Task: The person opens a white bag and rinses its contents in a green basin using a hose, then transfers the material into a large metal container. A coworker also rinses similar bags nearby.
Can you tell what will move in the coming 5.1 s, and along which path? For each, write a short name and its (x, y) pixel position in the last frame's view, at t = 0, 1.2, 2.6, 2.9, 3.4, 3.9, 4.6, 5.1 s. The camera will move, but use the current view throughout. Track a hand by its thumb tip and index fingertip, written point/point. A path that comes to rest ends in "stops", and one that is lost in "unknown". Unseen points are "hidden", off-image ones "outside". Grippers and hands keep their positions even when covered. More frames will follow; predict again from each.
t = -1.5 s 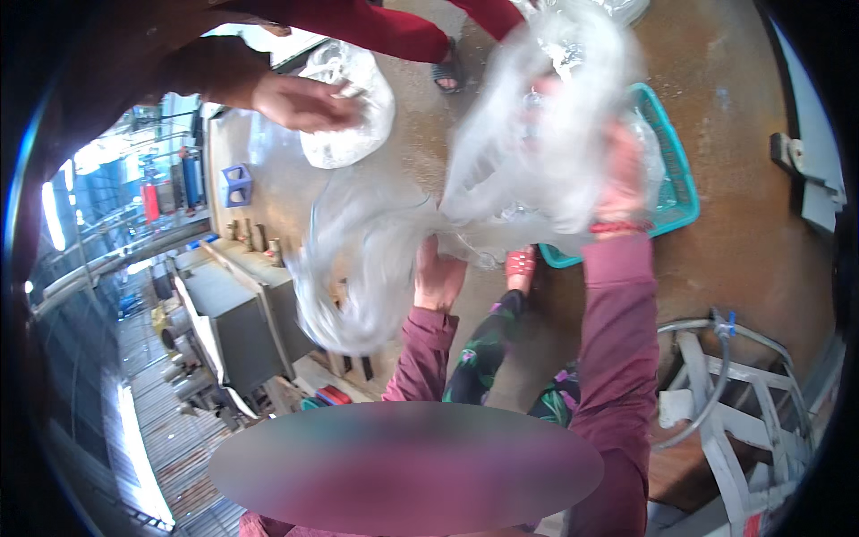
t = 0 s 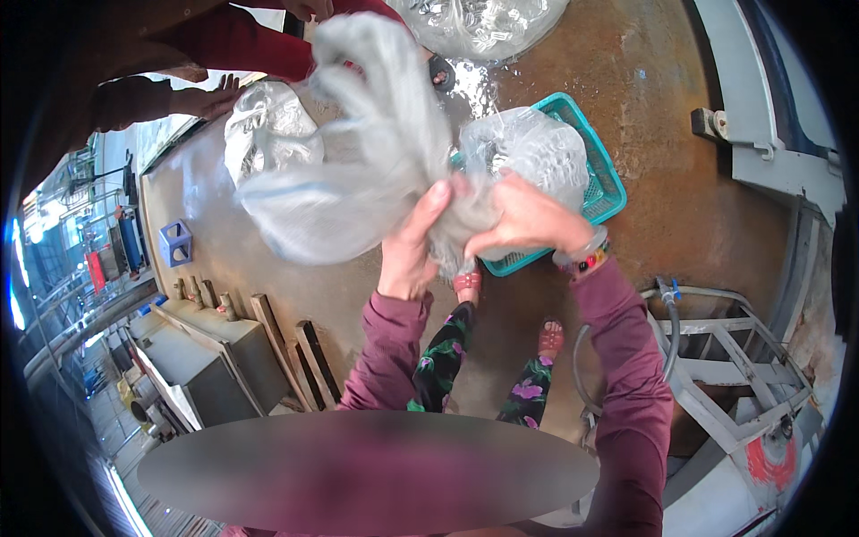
white plastic bag with long knotted ends: (503, 172) (548, 182) (526, 194) (514, 196) (504, 192) (516, 190) (528, 183) (515, 184)
grey hose with blue valve: (674, 329) (674, 329) (674, 329) (674, 329) (674, 329) (674, 329) (674, 329) (663, 351)
left hand: (423, 181)/(442, 184) (553, 252)/(536, 218) (487, 229)/(501, 200) (456, 124)/(449, 110) (376, 120)/(372, 118) (426, 198)/(416, 185) (489, 200)/(490, 159) (371, 468)/(374, 453)
right hand: (475, 237)/(460, 208) (596, 158)/(574, 151) (542, 283)/(541, 279) (523, 329)/(510, 317) (618, 383)/(621, 371) (631, 333)/(640, 316) (496, 239)/(523, 175) (652, 379)/(653, 372)

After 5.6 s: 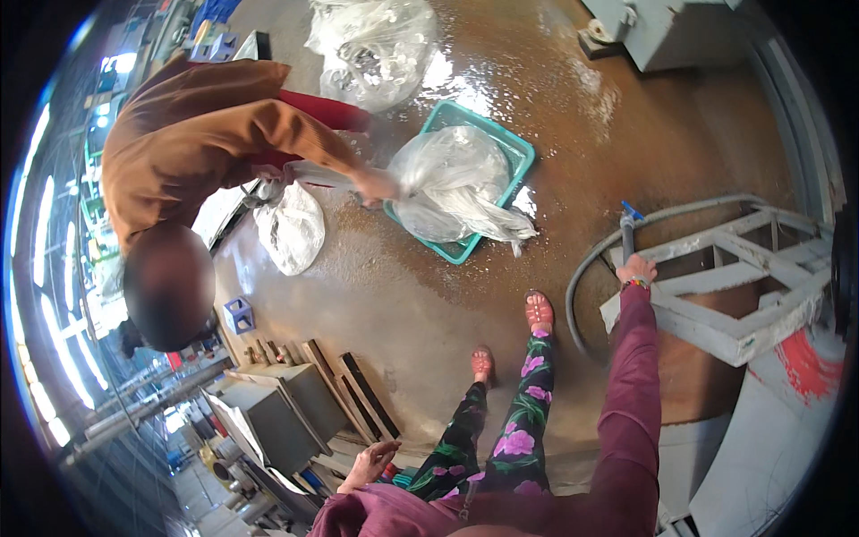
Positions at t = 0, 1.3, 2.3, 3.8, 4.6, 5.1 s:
grey hose with blue valve: (628, 244) (650, 328) (635, 294) (505, 327) (499, 314) (485, 318)
left hand: (394, 453)/(397, 446) (404, 437)/(407, 429) (399, 422)/(397, 411) (425, 268)/(421, 265) (415, 257)/(406, 249) (411, 262)/(403, 256)
right hand: (625, 269)/(632, 265) (590, 408)/(590, 418) (616, 396)/(618, 406) (465, 456)/(477, 467) (459, 439)/(467, 450) (461, 435)/(471, 444)

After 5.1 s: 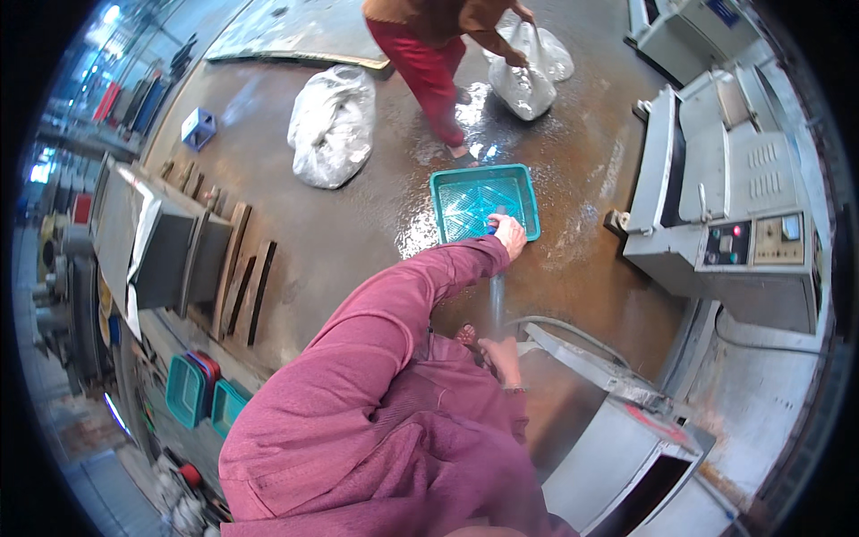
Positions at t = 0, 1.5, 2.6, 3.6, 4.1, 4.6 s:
grey hose with blue valve: (498, 293) (497, 299) (508, 297) (501, 288) (500, 284) (477, 310)
left hand: (512, 238)/(505, 231) (340, 307)/(338, 314) (339, 316)/(340, 327) (345, 317)/(339, 319) (442, 265)/(436, 271) (491, 245)/(483, 240)
right hand: (483, 340)/(485, 349) (491, 337)/(493, 343) (501, 333)/(504, 338) (496, 328)/(499, 333) (492, 326)/(495, 332) (473, 338)/(476, 346)

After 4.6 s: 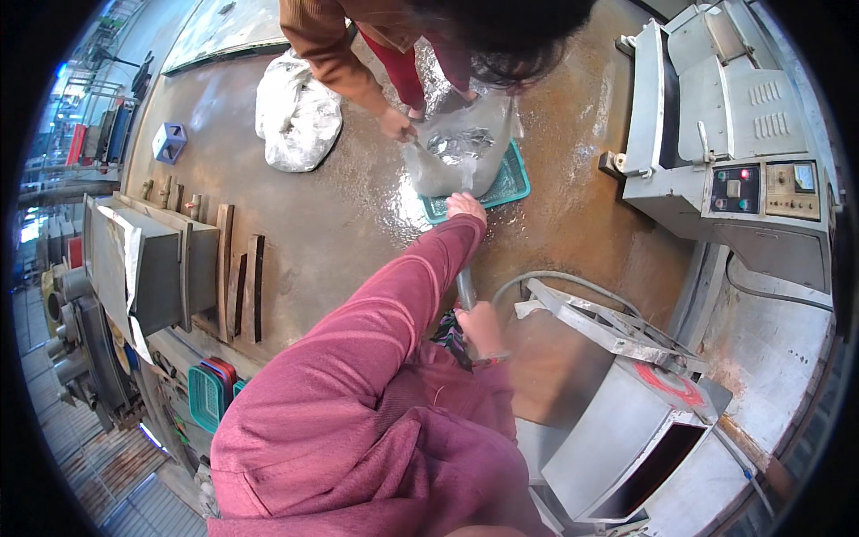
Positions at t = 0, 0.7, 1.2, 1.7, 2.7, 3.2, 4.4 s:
grey hose with blue valve: (464, 279) (518, 291) (562, 310) (573, 301) (566, 284) (565, 288) (566, 298)
left hand: (470, 206)/(461, 201) (529, 247)/(522, 220) (354, 292)/(348, 293) (378, 350)/(378, 354) (347, 321)/(347, 319) (350, 322)/(351, 319) (340, 310)/(339, 306)
right hand: (461, 312)/(467, 319) (516, 357)/(524, 361) (538, 339)/(542, 344) (544, 332)/(550, 337) (536, 313)/(538, 319) (537, 312)/(538, 317) (534, 321)/(534, 326)

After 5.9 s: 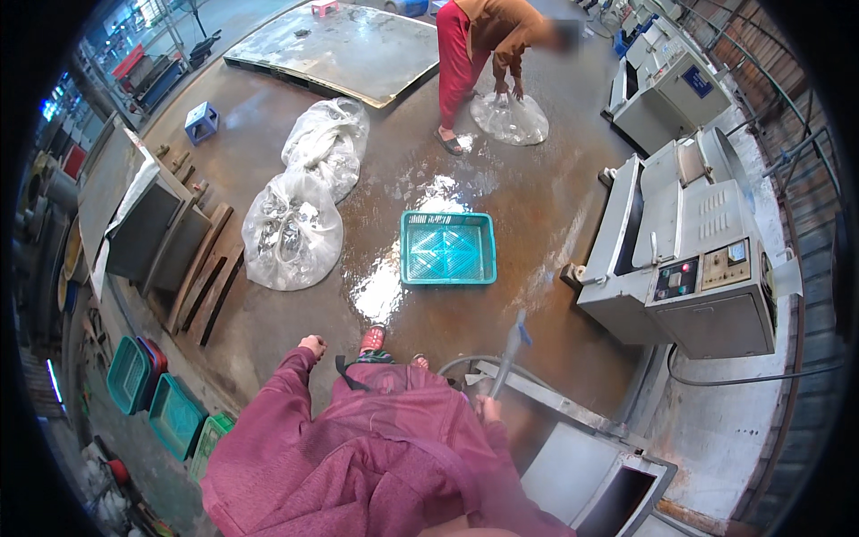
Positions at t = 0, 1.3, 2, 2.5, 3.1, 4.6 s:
grey hose with blue valve: (506, 365) (486, 350) (445, 354) (460, 325) (463, 304) (459, 303)
left hand: (324, 347)/(325, 346) (505, 305)/(499, 302) (460, 292)/(453, 289) (407, 317)/(404, 313) (283, 375)/(284, 379) (287, 346)/(282, 343)
right hand: (478, 395)/(479, 401) (471, 393)/(473, 400) (440, 378)/(455, 369) (463, 348)/(474, 331) (464, 327)/(475, 312) (456, 329)/(470, 313)

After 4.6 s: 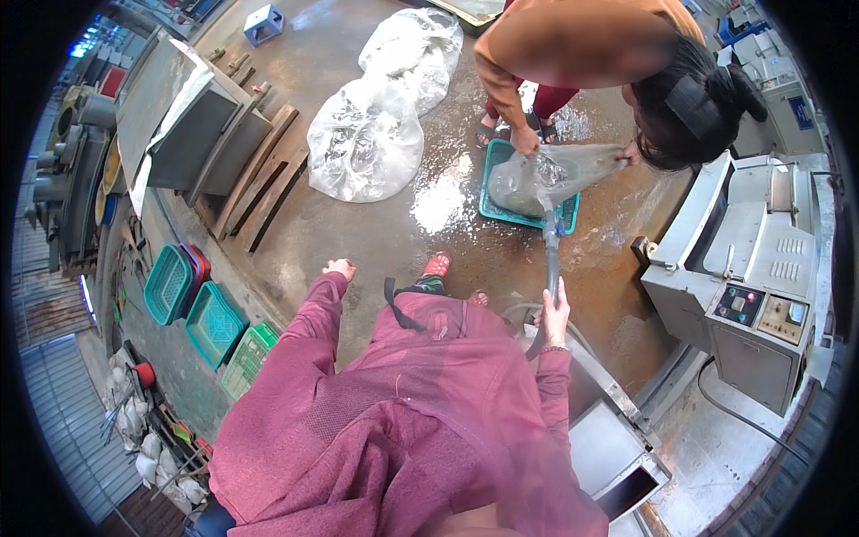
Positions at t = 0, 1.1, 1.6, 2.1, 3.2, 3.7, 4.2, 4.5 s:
grey hose with blue valve: (553, 264) (551, 271) (505, 274) (569, 325) (635, 373) (516, 307) hidden hidden
left hand: (354, 271)/(348, 267) (546, 218)/(528, 226) (536, 196)/(525, 194) (596, 286)/(594, 266) (341, 368)/(339, 371) (288, 277)/(288, 280) (252, 113)/(255, 105) (225, 85)/(217, 85)
right hand: (545, 292)/(561, 278) (545, 303)/(562, 282) (513, 311)/(550, 288) (561, 389)/(583, 362) (626, 372)/(641, 385) (511, 318)/(525, 308) (464, 213)/(472, 214) (364, 47)/(362, 41)

